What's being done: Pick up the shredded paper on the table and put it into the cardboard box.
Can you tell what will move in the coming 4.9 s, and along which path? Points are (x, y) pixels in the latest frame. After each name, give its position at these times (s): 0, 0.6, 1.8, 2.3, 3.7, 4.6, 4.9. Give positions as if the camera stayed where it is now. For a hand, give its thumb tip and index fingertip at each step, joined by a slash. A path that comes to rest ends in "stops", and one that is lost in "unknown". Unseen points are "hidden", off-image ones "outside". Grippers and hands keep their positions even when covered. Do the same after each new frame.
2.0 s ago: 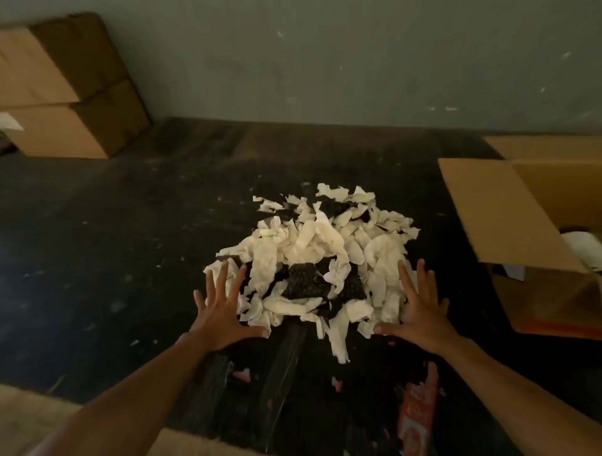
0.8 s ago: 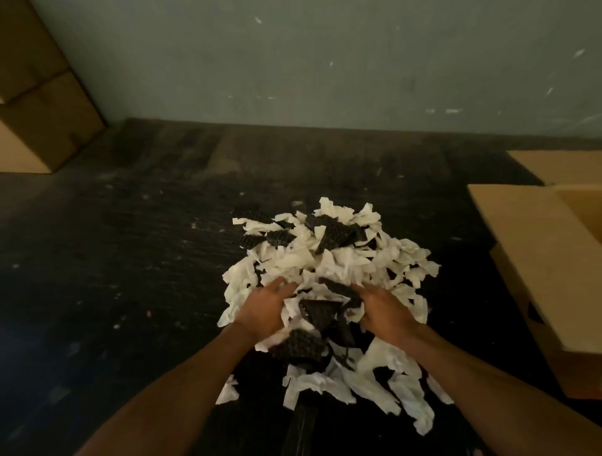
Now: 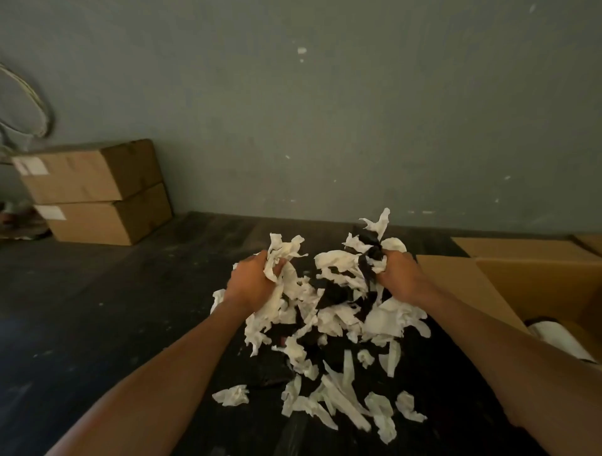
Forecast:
handful of shredded paper: (277, 282) (344, 258) (536, 321) (517, 335) (523, 345) (526, 321) (517, 322)
handful of shredded paper: (372, 263) (443, 239) outside outside outside outside outside
left hand: (283, 256)/(275, 264) (349, 234)/(340, 239) (589, 331)/(527, 295) (547, 355)/(522, 351) (547, 322)/(531, 302) (583, 372)/(531, 326) (584, 386)/(545, 327)
right hand: (364, 268)/(367, 260) (436, 246)/(439, 241) (591, 308)/(578, 285) outside/(587, 342) (564, 313)/(556, 299) outside/(573, 306) outside/(578, 349)

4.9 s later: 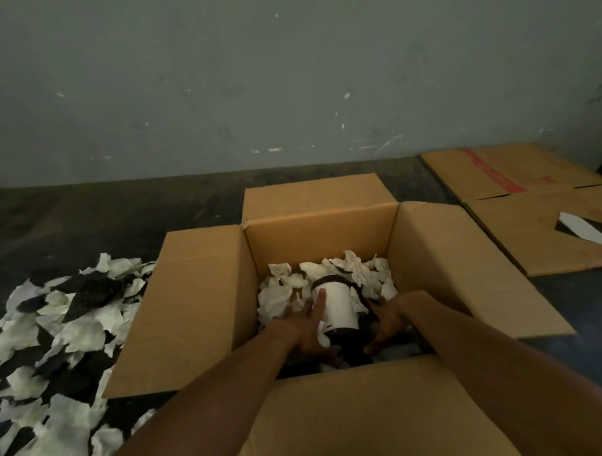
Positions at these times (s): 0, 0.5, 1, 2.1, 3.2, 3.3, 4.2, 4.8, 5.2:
pile of shredded paper: (61, 343) (61, 343) (61, 343) (61, 343) (83, 337) (82, 332) (60, 359) (74, 345) (74, 345)
handful of shredded paper: (282, 296) (278, 324) hidden hidden hidden hidden hidden hidden hidden
handful of shredded paper: (374, 287) (373, 304) hidden hidden hidden hidden hidden hidden hidden
handful of shredded paper: hidden hidden hidden hidden hidden hidden (24, 329) outside outside
handful of shredded paper: hidden hidden hidden hidden hidden hidden (63, 324) outside outside
left hand: (337, 357)/(323, 289) (286, 273)/(280, 250) (139, 305)/(126, 259) outside (33, 336)/(30, 279) (42, 345)/(52, 280) (14, 334)/(29, 311) outside outside
right hand: (363, 357)/(360, 302) (322, 247)/(337, 228) (192, 288)/(213, 237) outside/(72, 424) (96, 290)/(143, 258) (75, 316)/(108, 265) (75, 328)/(86, 308) outside outside

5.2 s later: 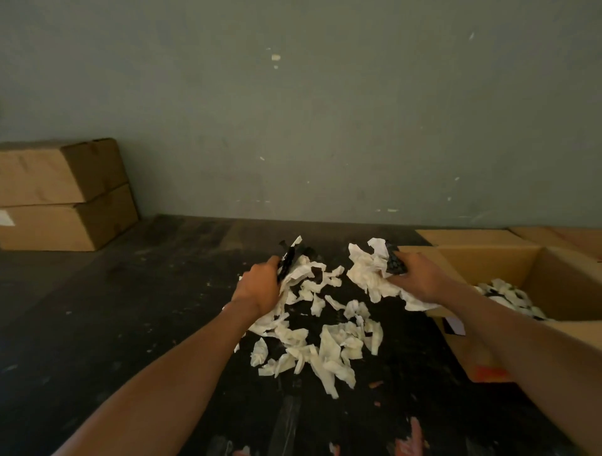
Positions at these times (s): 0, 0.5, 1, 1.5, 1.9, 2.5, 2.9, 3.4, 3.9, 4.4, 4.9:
handful of shredded paper: (292, 271) (398, 260) (504, 246) (500, 280) (502, 295) (484, 299) (489, 300) (483, 299) (497, 307) hidden hidden
handful of shredded paper: (378, 270) (505, 267) (564, 255) (546, 275) (559, 290) (529, 303) (540, 297) (536, 301) (548, 306) hidden hidden
left hand: (279, 277)/(280, 261) (383, 269)/(381, 253) (487, 250)/(480, 246) (500, 287)/(481, 269) (521, 317)/(490, 273) (521, 332)/(486, 289) (520, 333)/(487, 289) (515, 341)/(499, 307) (515, 284)/(500, 275) (444, 282)/(427, 254) (330, 383)/(297, 343)
right hand: (385, 276)/(384, 267) (510, 271)/(504, 262) (557, 259)/(551, 253) (536, 282)/(529, 270) (543, 290)/(521, 263) (536, 337)/(503, 299) (545, 320)/(510, 288) (552, 342)/(533, 333) (529, 274)/(523, 265) (468, 271)/(466, 248) (367, 368)/(365, 327)

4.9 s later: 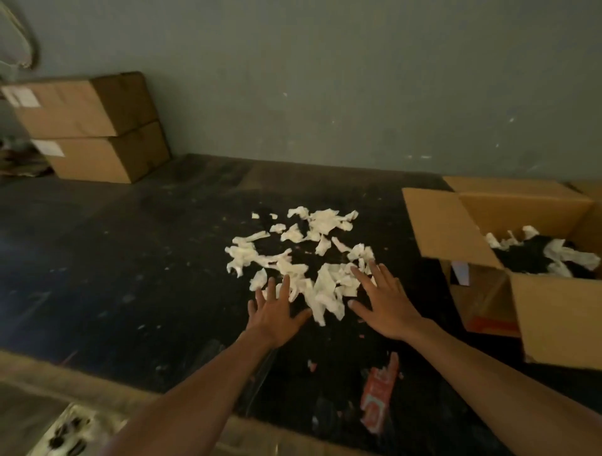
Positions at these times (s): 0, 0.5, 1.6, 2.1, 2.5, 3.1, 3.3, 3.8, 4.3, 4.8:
pile of shredded paper: (303, 259) (303, 259) (293, 246) (295, 257) (295, 260) (277, 274) (267, 277) (274, 293) (263, 278) (278, 261)
left hand: (311, 308)/(286, 271) (289, 316)/(259, 281) (273, 253)/(268, 236) (267, 215)/(259, 203) (290, 216)/(289, 208) (275, 237)/(281, 238) (256, 222)/(259, 222) (264, 234)/(264, 237) (211, 320)/(231, 266) (257, 290)/(271, 245)
right hand: (348, 299)/(354, 263) (314, 313)/(331, 276) (314, 247)/(321, 244) (327, 211)/(335, 207) (309, 212)/(313, 210) (289, 238)/(285, 235) (292, 246)/(287, 248) (306, 248)/(311, 249) (283, 310)/(307, 263) (276, 283)/(283, 244)

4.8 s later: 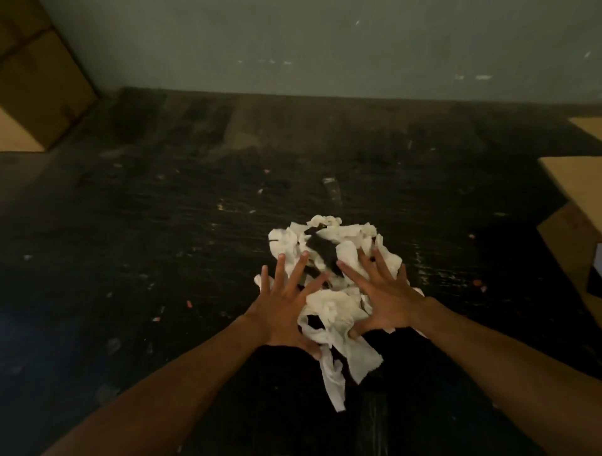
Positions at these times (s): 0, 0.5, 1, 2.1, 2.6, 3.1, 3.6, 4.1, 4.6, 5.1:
pile of shredded paper: (334, 287) (336, 275) (336, 254) stops
handful of shredded paper: hidden (304, 288) (296, 273) (510, 262) outside outside outside outside outside outside
handful of shredded paper: hidden (356, 288) (362, 263) outside outside outside outside outside outside outside
left hand: (322, 353)/(325, 269) (324, 312)/(321, 280) (291, 290)/(289, 256) (477, 270)/(453, 204) outside outside outside outside outside outside
right hand: (348, 336)/(340, 261) (359, 314)/(349, 285) (370, 274)/(365, 248) outside outside outside outside outside outside outside

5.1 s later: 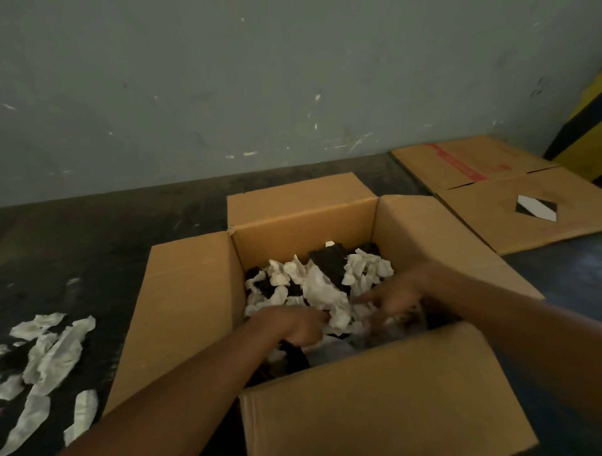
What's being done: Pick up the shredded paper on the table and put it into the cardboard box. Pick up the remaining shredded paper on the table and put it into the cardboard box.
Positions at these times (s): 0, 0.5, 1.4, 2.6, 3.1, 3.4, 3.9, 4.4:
pile of shredded paper: (47, 367) (47, 367) (47, 367) (47, 367) (30, 380) (57, 385) outside outside
handful of shredded paper: (296, 301) (294, 300) (250, 333) hidden hidden hidden hidden hidden
handful of shredded paper: (353, 291) (352, 296) (292, 344) hidden hidden hidden hidden hidden
left hand: (320, 330)/(326, 309) (315, 308)/(305, 296) (174, 311)/(170, 264) outside outside (25, 349)/(39, 315) outside outside
right hand: (367, 325)/(355, 299) (335, 283)/(337, 268) (233, 284)/(248, 242) (33, 449)/(65, 400) (36, 327)/(53, 308) (40, 337)/(44, 326) outside outside

